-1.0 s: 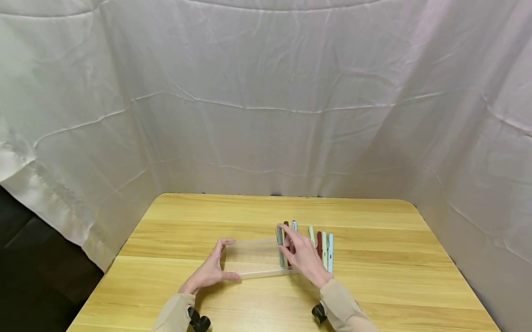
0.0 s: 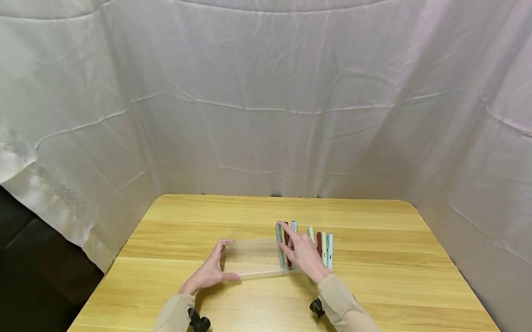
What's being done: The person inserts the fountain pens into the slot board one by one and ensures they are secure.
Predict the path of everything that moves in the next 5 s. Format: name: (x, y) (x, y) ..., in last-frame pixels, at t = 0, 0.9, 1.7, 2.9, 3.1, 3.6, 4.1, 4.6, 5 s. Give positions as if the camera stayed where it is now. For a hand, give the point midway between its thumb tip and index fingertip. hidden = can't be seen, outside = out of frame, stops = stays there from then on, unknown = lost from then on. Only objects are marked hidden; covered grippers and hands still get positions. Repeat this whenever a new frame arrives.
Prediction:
right hand: (279, 233) (286, 233) (307, 233) (331, 238) (333, 240) stops

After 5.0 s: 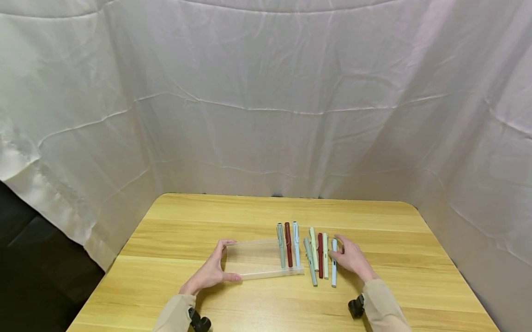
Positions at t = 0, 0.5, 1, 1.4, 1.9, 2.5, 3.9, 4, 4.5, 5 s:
light blue fountain pen: (334, 263) (336, 263) (337, 263) (337, 262) (337, 259) (336, 256) (317, 248) (316, 247) (306, 246) (300, 244)
right hand: (334, 244) (334, 245) (334, 245) (334, 243) (337, 241) (335, 237) (316, 232) (314, 232) (304, 232) (298, 231)

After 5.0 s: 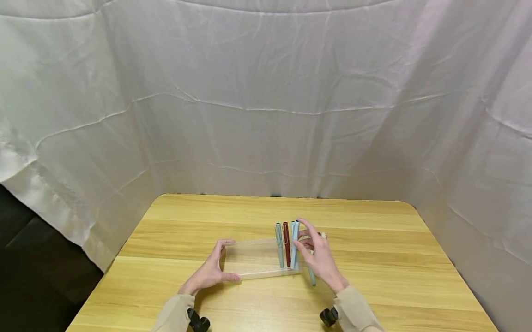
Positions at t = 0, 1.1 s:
light blue fountain pen: (294, 244) (282, 245)
right hand: (296, 231) (283, 232)

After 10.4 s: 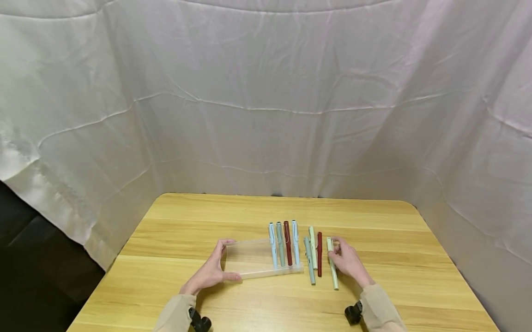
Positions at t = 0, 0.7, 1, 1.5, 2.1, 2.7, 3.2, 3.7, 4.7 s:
pale green fountain pen: (332, 263) (332, 260) (330, 256) (330, 253) (329, 249) (324, 244) (318, 240) (312, 238) (292, 234)
right hand: (332, 246) (330, 242) (330, 238) (331, 235) (332, 230) (328, 226) (322, 223) (316, 222) (296, 219)

